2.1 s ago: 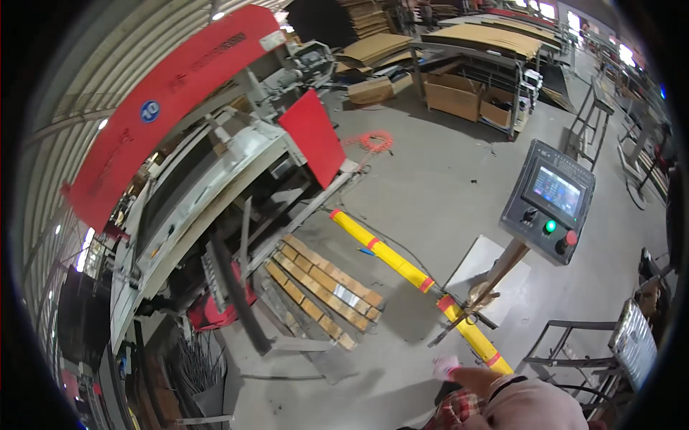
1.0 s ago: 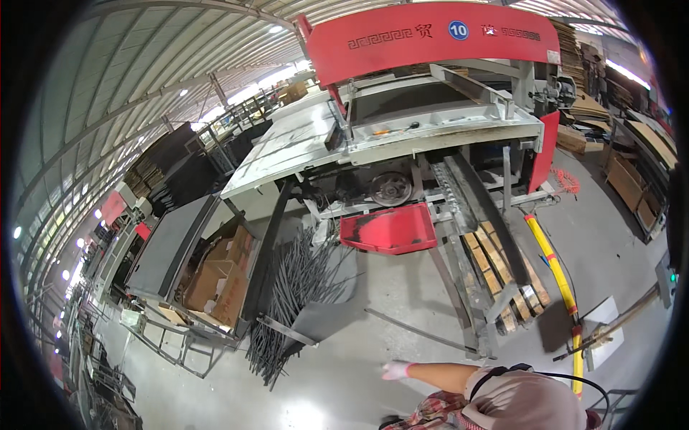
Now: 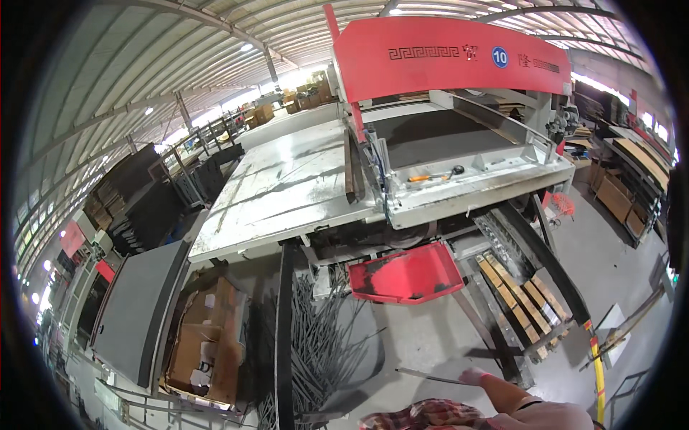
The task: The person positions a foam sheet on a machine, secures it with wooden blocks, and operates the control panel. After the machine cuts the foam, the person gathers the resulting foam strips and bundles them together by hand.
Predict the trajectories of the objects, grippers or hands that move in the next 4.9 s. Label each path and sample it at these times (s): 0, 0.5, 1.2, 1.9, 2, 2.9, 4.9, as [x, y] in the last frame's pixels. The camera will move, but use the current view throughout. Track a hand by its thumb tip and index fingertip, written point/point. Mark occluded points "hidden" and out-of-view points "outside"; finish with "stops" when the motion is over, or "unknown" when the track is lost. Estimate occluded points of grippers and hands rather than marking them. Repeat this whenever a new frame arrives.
handful of long foam offcuts: hidden hidden [373, 217] [340, 283] [328, 310] hidden hidden
left hand: [355, 425]/[352, 426] [355, 263]/[359, 260] [377, 232]/[392, 246] [299, 416]/[295, 405] outside/[279, 426] [345, 387]/[346, 383] unknown
right hand: [460, 386]/[462, 380] [453, 281]/[459, 271] [451, 250]/[462, 244] [481, 260]/[487, 255] [484, 262]/[489, 255] [559, 332]/[563, 332] unknown

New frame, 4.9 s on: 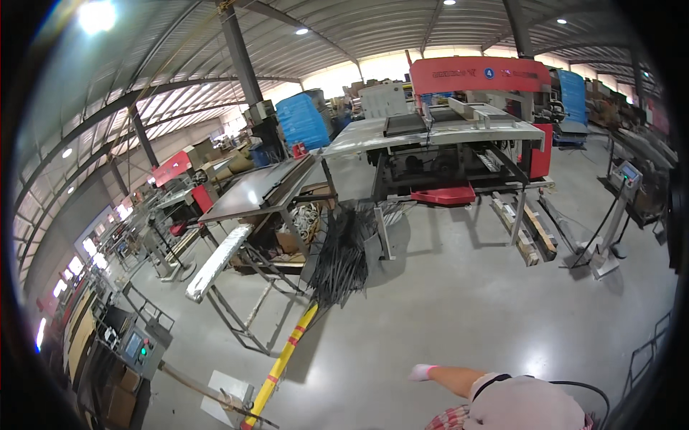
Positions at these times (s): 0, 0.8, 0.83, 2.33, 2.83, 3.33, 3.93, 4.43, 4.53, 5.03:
banded dark foam strip bundle: hidden hidden hidden [239, 252] [239, 252] [239, 252] [242, 249] [218, 227] [215, 219] [203, 203]
banded gray foam bundle with white label: hidden hidden hidden [235, 254] [235, 254] [235, 254] [237, 252] [209, 229] [202, 224] [197, 197]
left hand: [360, 413]/[359, 411] [247, 385]/[249, 386] [245, 382]/[247, 384] [173, 327]/[173, 332] [181, 273]/[181, 276] [204, 268]/[205, 271] [220, 269]/[221, 273] [201, 226]/[204, 229] [196, 215]/[199, 219] [185, 208]/[188, 208]
right hand: [409, 379]/[415, 377] [343, 336]/[352, 343] [334, 335]/[343, 341] [190, 279]/[196, 280] [205, 273]/[209, 276] [218, 263]/[220, 266] [224, 263]/[232, 267] [211, 217]/[214, 219] [207, 205]/[209, 207] [191, 201]/[197, 201]

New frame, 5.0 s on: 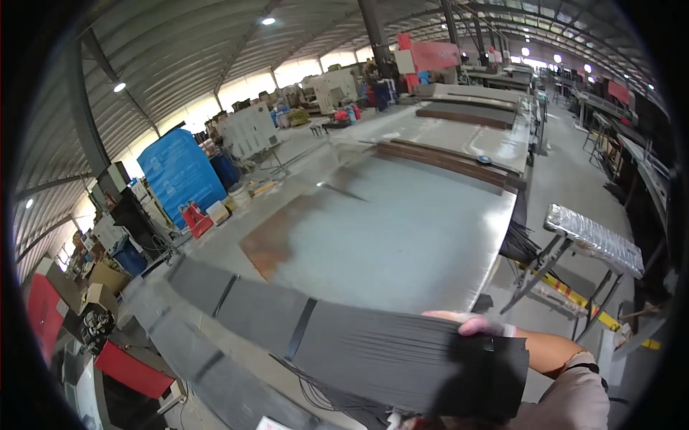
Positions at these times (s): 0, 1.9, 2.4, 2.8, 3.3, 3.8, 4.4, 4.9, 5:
banded dark foam strip bundle: [344, 344] hidden hidden hidden [443, 238] stops
banded gray foam bundle with white label: [208, 371] hidden hidden hidden [408, 261] stops
fanned bunch of thin foam strips: [330, 360] [330, 360] [336, 386] [331, 389] [313, 416] [251, 410] [296, 222] [334, 239] [334, 239]
left hand: outside outside [379, 426]/outside [372, 424]/[369, 427] outside [213, 395]/[212, 379] [369, 267]/[342, 272] [367, 298]/[345, 307] [403, 305]/[378, 305]
right hand: [457, 331]/[422, 324] [390, 408]/[394, 400] [379, 403]/[381, 398] [368, 415]/[379, 410] outside [211, 394]/[208, 395] [383, 271]/[370, 272] [407, 289]/[411, 274] [459, 271]/[455, 254]

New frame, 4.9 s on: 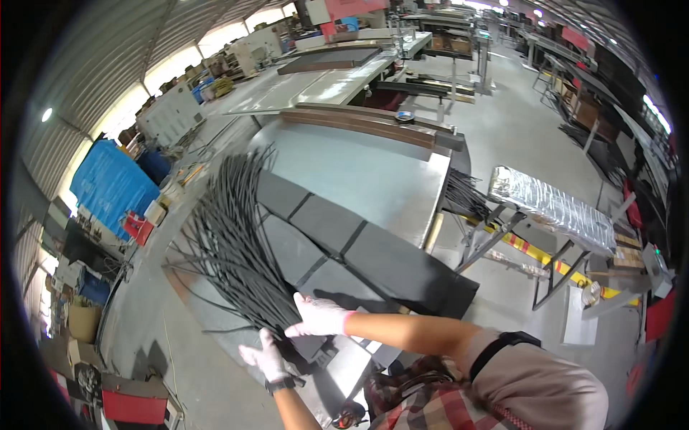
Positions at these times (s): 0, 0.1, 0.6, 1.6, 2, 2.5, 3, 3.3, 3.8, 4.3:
banded dark foam strip bundle: [355, 245] [355, 245] [363, 253] [399, 174] [450, 186] [467, 190] [473, 205] stops
left hand: [265, 333]/[249, 340] [292, 350]/[271, 346] [410, 284]/[390, 289] [457, 172]/[445, 179] [500, 217]/[497, 219] [492, 191]/[495, 180] [493, 203]/[490, 194] [494, 201]/[491, 193] [493, 203]/[493, 195] [495, 202]/[492, 200]
right hand: [295, 329]/[305, 302] [356, 303]/[354, 274] [446, 269]/[437, 267] [472, 235]/[468, 233] [522, 232]/[513, 240] [529, 194]/[522, 197] [523, 218]/[531, 222] [518, 221]/[529, 225] [510, 215]/[521, 206] [507, 218]/[519, 209]

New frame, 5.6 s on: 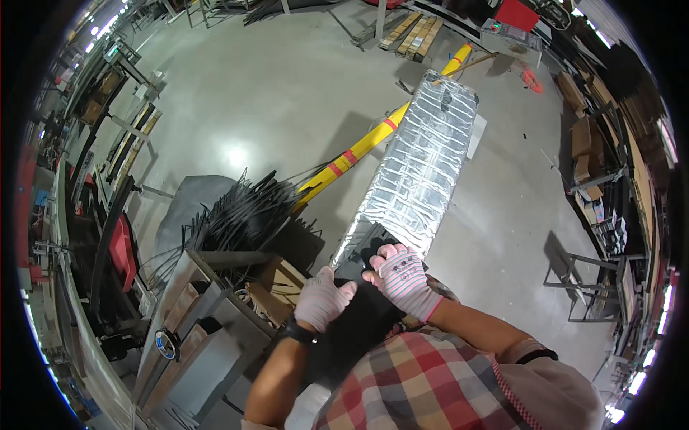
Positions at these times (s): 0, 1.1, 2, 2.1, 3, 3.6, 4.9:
banded dark foam strip bundle: [344, 333] [343, 335] [348, 327] [339, 317] [340, 321] [341, 331] [307, 362]
few thin dark foam strips: hidden hidden [356, 269] [369, 246] [304, 299] [339, 262] [327, 278]
left hand: [354, 284]/[331, 277] [354, 278]/[339, 260] [341, 293]/[332, 284] [301, 303]/[296, 294] [328, 295]/[316, 294] [347, 281]/[335, 272] [308, 314]/[303, 305]
right hand: [369, 277]/[374, 261] [367, 277]/[379, 258] [375, 262]/[383, 255] [376, 259]/[383, 254] [382, 288]/[382, 278] [357, 301]/[361, 261] [347, 281]/[331, 242]

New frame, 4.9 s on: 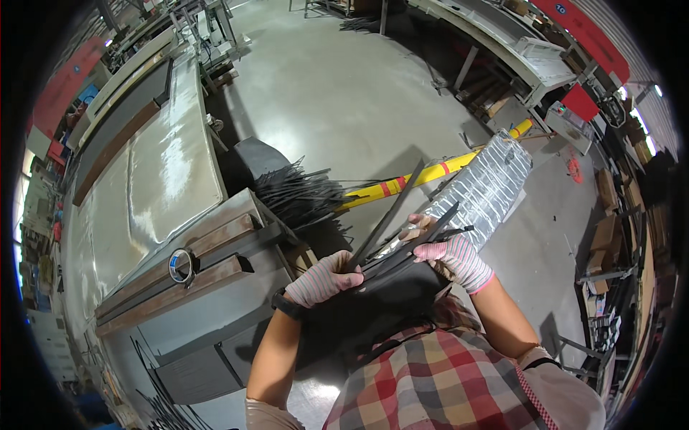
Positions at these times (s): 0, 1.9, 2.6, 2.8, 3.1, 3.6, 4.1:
banded dark foam strip bundle: [339, 328] [362, 322] [356, 325] [357, 324] [359, 325] [361, 318] [354, 324]
few thin dark foam strips: [396, 249] [434, 250] [429, 256] [430, 257] [433, 256] [424, 260] [422, 261]
left hand: [362, 280]/[358, 272] [340, 322]/[325, 303] [334, 320]/[324, 305] [336, 320]/[326, 302] [337, 321]/[326, 302] [341, 313]/[329, 300] [352, 313]/[340, 295]
right hand: [418, 252]/[411, 221] [410, 262]/[405, 256] unknown

